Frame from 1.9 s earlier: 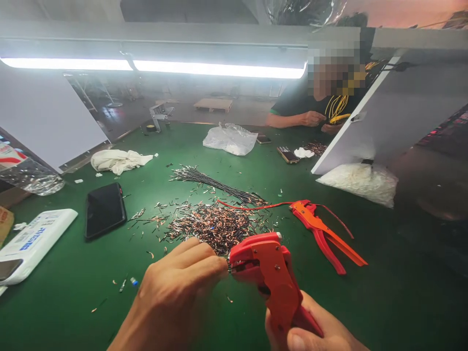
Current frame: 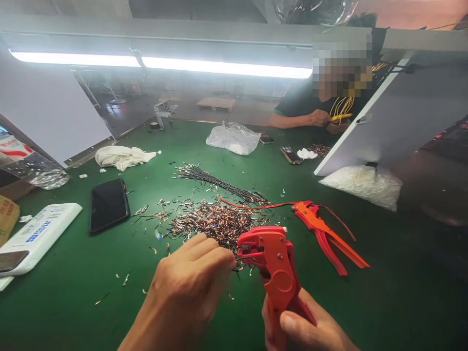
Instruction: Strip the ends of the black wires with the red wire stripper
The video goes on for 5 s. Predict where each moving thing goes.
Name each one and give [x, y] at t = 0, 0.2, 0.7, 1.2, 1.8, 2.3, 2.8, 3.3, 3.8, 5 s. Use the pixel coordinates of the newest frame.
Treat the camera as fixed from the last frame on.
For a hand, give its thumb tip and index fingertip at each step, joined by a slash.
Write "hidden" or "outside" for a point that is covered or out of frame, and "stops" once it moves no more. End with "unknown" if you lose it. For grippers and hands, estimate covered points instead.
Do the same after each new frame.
red and orange wire stripper: [279, 276] [279, 280] [284, 275] [288, 285] [278, 289] [285, 270] [282, 266] [279, 262] [293, 240] [291, 244]
black wire with blue connector: [167, 249] [154, 251] [137, 265] [130, 263] [143, 270] [180, 259] [173, 258] [182, 267] [188, 254] [206, 270]
left hand: [226, 257]/[232, 274] [223, 253]/[231, 264] [225, 256]/[236, 262] [219, 272]/[229, 287] [220, 275]/[226, 296] [231, 261]/[233, 285] [223, 254]/[231, 264] [228, 252]/[235, 265] [239, 254]/[244, 260] [261, 276]/[268, 285]
right hand: [280, 320]/[273, 347] [283, 331]/[279, 348] [296, 327]/[275, 349] [298, 347]/[297, 350] [270, 336]/[290, 345] [288, 311]/[286, 346] unknown

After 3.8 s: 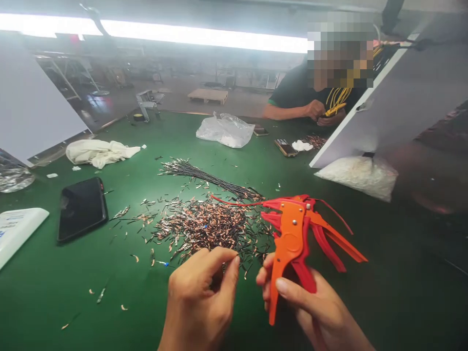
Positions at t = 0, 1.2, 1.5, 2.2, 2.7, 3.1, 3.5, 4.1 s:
red and orange wire stripper: [291, 243] [289, 245] [263, 265] [273, 260] [277, 269] [279, 274] [274, 273] [269, 258]
black wire with blue connector: [171, 266] [194, 283] [191, 312] [175, 282] [180, 288] [186, 297] [189, 298] [192, 299]
left hand: [232, 261]/[237, 268] [257, 284]/[264, 294] [256, 298]/[255, 327] [228, 263]/[241, 263] [241, 268]/[249, 277] [259, 267]/[258, 298] [256, 255]/[244, 284] [251, 299]/[256, 274]
right hand: [280, 274]/[269, 264] [270, 277]/[268, 267] [280, 279]/[272, 262] [276, 319]/[257, 293] [282, 340]/[258, 307] [272, 332]/[255, 313] [280, 347]/[252, 311] [283, 319]/[253, 281]

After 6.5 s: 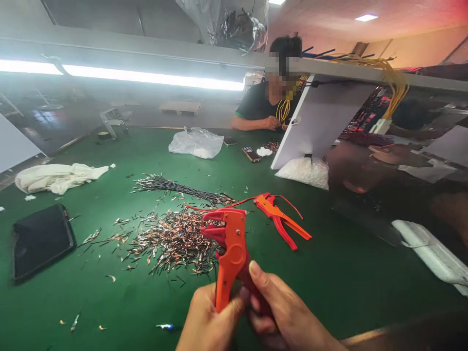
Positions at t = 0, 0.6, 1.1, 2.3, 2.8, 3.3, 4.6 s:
red and orange wire stripper: [233, 255] [255, 213] [253, 221] [248, 236] [246, 237] [245, 238] [243, 228]
right hand: [252, 265]/[247, 310] [263, 251]/[246, 233] [264, 270]/[240, 238] [250, 286]/[234, 260] [249, 287]/[234, 264] [241, 275]/[236, 275] [243, 242]/[250, 226]

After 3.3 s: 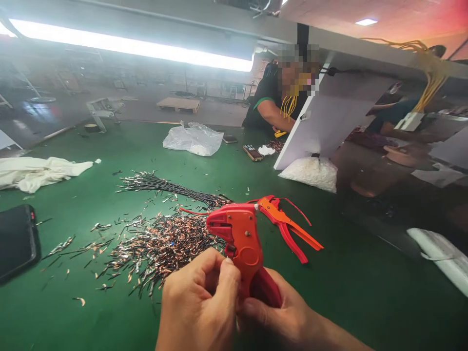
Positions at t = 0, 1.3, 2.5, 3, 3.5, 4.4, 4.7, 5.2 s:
red and orange wire stripper: [248, 254] [243, 237] [249, 268] [246, 278] [244, 283] [240, 298] [241, 301] [244, 288]
black wire with blue connector: [228, 256] hidden [182, 268] [186, 275] hidden hidden hidden [182, 294]
left hand: [231, 260]/[234, 296] [207, 293]/[221, 301] [169, 266]/[179, 276] [165, 271]/[178, 299] [163, 276]/[172, 306] [161, 299]/[152, 342] [165, 300]/[145, 350] [175, 296]/[177, 324]
right hand: [245, 311]/[237, 303] [244, 255]/[252, 234] [270, 325]/[235, 321] [268, 335]/[238, 327] [268, 339]/[239, 334] outside outside [255, 336]/[251, 350]

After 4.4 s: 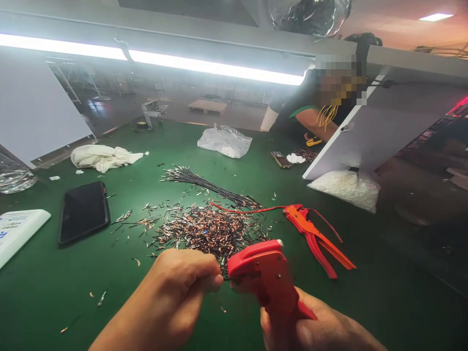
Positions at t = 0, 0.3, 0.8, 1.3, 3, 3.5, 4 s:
red and orange wire stripper: [275, 287] [275, 290] [274, 282] [277, 273] [277, 280] [261, 272] [287, 263]
black wire with blue connector: hidden hidden [224, 271] [226, 253] [148, 254] hidden hidden
left hand: [212, 269]/[207, 299] [214, 271]/[202, 303] [220, 269]/[218, 293] [216, 255]/[218, 267] [215, 272]/[217, 279] unknown
right hand: [314, 340]/[281, 345] [309, 347]/[277, 344] [286, 323]/[276, 339] [294, 296]/[271, 328] [298, 328]/[277, 342] [292, 327]/[256, 324] [312, 299]/[280, 307]

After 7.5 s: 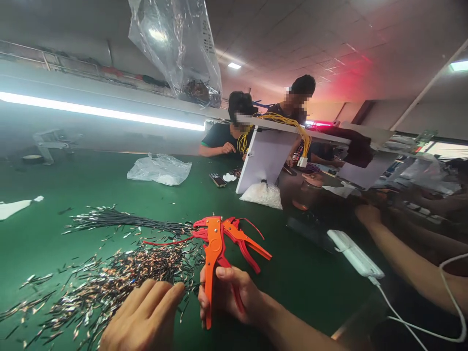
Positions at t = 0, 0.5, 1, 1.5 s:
red and orange wire stripper: [214, 249] [207, 258] [205, 255] [205, 253]
black wire with blue connector: hidden [190, 287] [192, 287] outside
right hand: [219, 269]/[202, 283] [209, 272]/[199, 289] [210, 270]/[199, 286] [210, 267]/[200, 283]

